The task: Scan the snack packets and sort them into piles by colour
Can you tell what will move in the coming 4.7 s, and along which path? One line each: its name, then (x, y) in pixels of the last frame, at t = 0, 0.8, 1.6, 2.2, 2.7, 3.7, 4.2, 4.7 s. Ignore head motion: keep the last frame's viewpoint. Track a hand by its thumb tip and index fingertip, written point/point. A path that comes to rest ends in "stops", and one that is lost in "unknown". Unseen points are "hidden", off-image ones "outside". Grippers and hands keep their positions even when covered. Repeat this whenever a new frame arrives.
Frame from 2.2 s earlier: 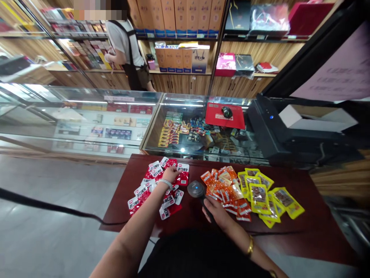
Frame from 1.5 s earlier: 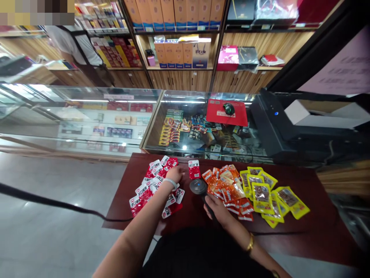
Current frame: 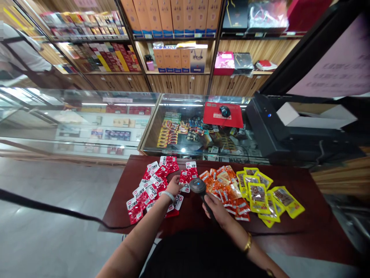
black handheld barcode scanner: (201, 192) (199, 188) (198, 189) (201, 189) (202, 192) (206, 194) (202, 198) (204, 201)
red and white snack packet: (171, 164) (171, 164) (171, 168) (186, 179) (203, 176) stops
red and white snack packet: hidden hidden hidden hidden (177, 175) (190, 194) (195, 207) (195, 207)
red and white snack packet: hidden hidden hidden hidden hidden hidden (176, 190) (183, 182)
left hand: (186, 183)/(183, 178) (183, 175)/(184, 169) (175, 176)/(171, 167) (181, 183)/(182, 177) (176, 181)/(172, 172) (192, 192)/(190, 189) (178, 195)/(173, 185) (179, 179)/(179, 180)
right hand: (204, 195)/(203, 200) (202, 191)/(203, 197) (201, 193)/(200, 198) (205, 193)/(204, 198) (206, 197)/(204, 201) (210, 199)/(209, 205) (207, 202)/(204, 205) (209, 207)/(207, 210)

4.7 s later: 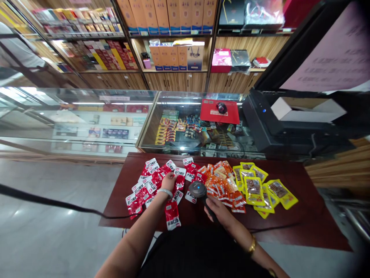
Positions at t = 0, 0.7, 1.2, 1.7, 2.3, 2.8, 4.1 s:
black handheld barcode scanner: (201, 195) (199, 194) (197, 195) (198, 196) (202, 198) (199, 200) (192, 203)
red and white snack packet: (180, 177) (198, 177) (198, 177) (198, 177) hidden hidden hidden
red and white snack packet: (168, 168) (168, 168) (171, 170) (184, 172) (200, 175) (200, 175) hidden
red and white snack packet: hidden hidden hidden hidden (173, 192) (184, 183) (200, 184)
left hand: (177, 175)/(177, 176) (179, 173)/(176, 169) (169, 175)/(166, 172) unknown
right hand: (205, 199)/(203, 203) (204, 198)/(202, 202) (202, 199)/(199, 202) (203, 201)/(201, 205) (207, 202)/(205, 206) (204, 206)/(200, 204) (197, 209)/(194, 208)

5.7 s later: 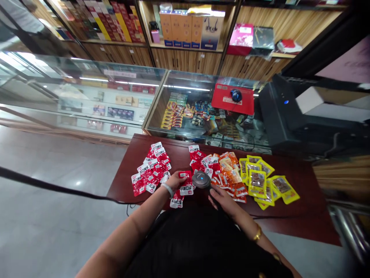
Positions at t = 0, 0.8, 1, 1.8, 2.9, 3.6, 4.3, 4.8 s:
black handheld barcode scanner: (205, 185) (206, 185) (205, 186) (207, 188) (206, 186) (208, 184) (206, 184) (192, 183)
red and white snack packet: (185, 178) (194, 180) (194, 180) hidden hidden hidden hidden hidden
red and white snack packet: (177, 199) (177, 199) (180, 196) (194, 174) hidden hidden hidden hidden
red and white snack packet: hidden hidden hidden (167, 179) (176, 176) (193, 177) (200, 177) (206, 177)
left hand: (189, 177)/(186, 174) (180, 186)/(180, 179) (180, 194)/(183, 183) (191, 166)/(191, 169) (180, 177)/(176, 174) (194, 183)/(194, 170) (198, 183)/(199, 169) (173, 184)/(164, 171)
right hand: (210, 189)/(204, 188) (211, 190)/(207, 189) (210, 190)/(205, 188) (212, 194)/(206, 192) (210, 192)/(205, 192) (212, 190)/(208, 192) (211, 190)/(207, 191) (196, 187)/(194, 188)

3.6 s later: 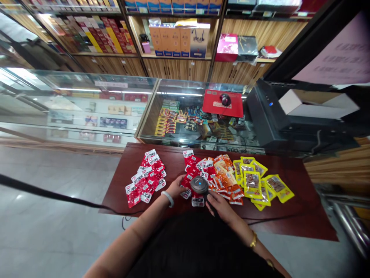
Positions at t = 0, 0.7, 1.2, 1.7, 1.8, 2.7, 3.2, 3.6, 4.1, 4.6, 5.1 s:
black handheld barcode scanner: (202, 190) (201, 190) (187, 190) (177, 187) (178, 187) (186, 187) (185, 187) (183, 189) (184, 189) (186, 186) (183, 187)
red and white snack packet: (187, 183) (194, 183) (201, 182) stops
red and white snack packet: hidden hidden (159, 186) (164, 184) (166, 183) (174, 183) (183, 189) (182, 204) stops
red and white snack packet: hidden hidden hidden hidden hidden hidden (153, 195) (157, 194) (169, 186) (181, 185) hidden
left hand: (189, 190)/(189, 176) (194, 189)/(194, 174) (168, 192)/(159, 180) (166, 187)/(160, 178) (168, 185)/(162, 177) (171, 185)/(168, 182) (179, 185)/(180, 177) (160, 199)/(156, 188) (170, 189)/(168, 183) (181, 181)/(182, 175) (169, 179)/(165, 167)
right hand: (207, 195)/(203, 198) (205, 196)/(202, 197) (191, 193)/(189, 195) (180, 190)/(181, 193) (181, 190)/(182, 193) (189, 189)/(187, 190) (190, 190)/(188, 193) (187, 193)/(186, 195) (188, 193)/(186, 194) (191, 190)/(188, 193) (187, 190)/(185, 192)

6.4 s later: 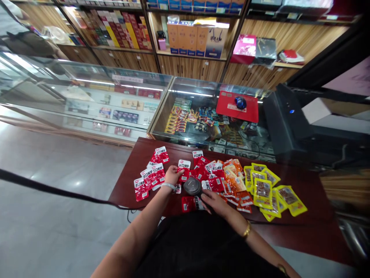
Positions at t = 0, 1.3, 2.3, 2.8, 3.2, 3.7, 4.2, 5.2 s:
black handheld barcode scanner: (196, 191) (195, 187) (194, 180) (193, 181) (193, 185) (193, 186) (193, 185) (195, 184)
red and white snack packet: (184, 170) (202, 174) hidden hidden hidden hidden hidden hidden
red and white snack packet: (177, 186) (185, 182) (190, 182) hidden hidden hidden hidden hidden
red and white snack packet: (162, 154) (162, 154) (166, 156) (177, 166) (182, 164) (202, 171) hidden hidden
red and white snack packet: hidden hidden hidden (156, 159) (156, 159) (156, 159) (159, 157) (173, 183)
left hand: (186, 170)/(180, 170) (183, 183)/(183, 173) (175, 164)/(166, 153) (178, 170)/(172, 164) (183, 167)/(179, 165) (181, 166)/(179, 166) (160, 160)/(154, 158) (177, 181)/(176, 174)
right hand: (201, 195)/(197, 197) (200, 192)/(196, 193) (198, 182)/(196, 185) (197, 184)/(196, 188) (198, 187)/(194, 189) (198, 189)/(194, 189) (197, 188)/(194, 190) (200, 187)/(196, 188)

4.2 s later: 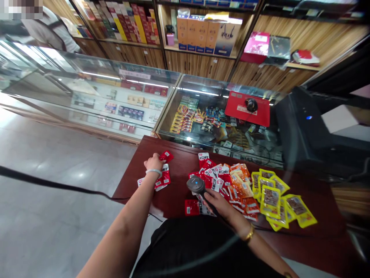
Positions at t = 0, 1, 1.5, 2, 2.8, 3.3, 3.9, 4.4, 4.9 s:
black handheld barcode scanner: (199, 189) (202, 189) (199, 192) (199, 196) (192, 197) (196, 195) (197, 196) (198, 192) (202, 187)
red and white snack packet: (164, 158) (178, 186) (182, 181) (186, 174) (221, 161) (221, 161) (221, 161) hidden hidden
red and white snack packet: hidden (156, 176) (156, 176) (156, 176) (163, 173) (173, 169) (190, 177) hidden hidden
red and white snack packet: hidden hidden hidden (165, 191) (165, 191) (165, 191) (170, 182) (173, 178) (189, 181)
left hand: (165, 160)/(159, 157) (181, 183)/(180, 176) (179, 182)/(176, 180) (186, 173)/(183, 174) (163, 175)/(158, 174) (173, 168)/(170, 172) (185, 172)/(182, 168) (173, 181)/(168, 179) (187, 184)/(183, 181)
right hand: (204, 193)/(200, 194) (207, 192)/(202, 192) (204, 196)/(199, 196) (204, 201)/(198, 201) (197, 201)/(193, 201) (201, 199)/(196, 199) (202, 200)/(198, 201) (203, 197)/(198, 197) (206, 193)/(200, 193)

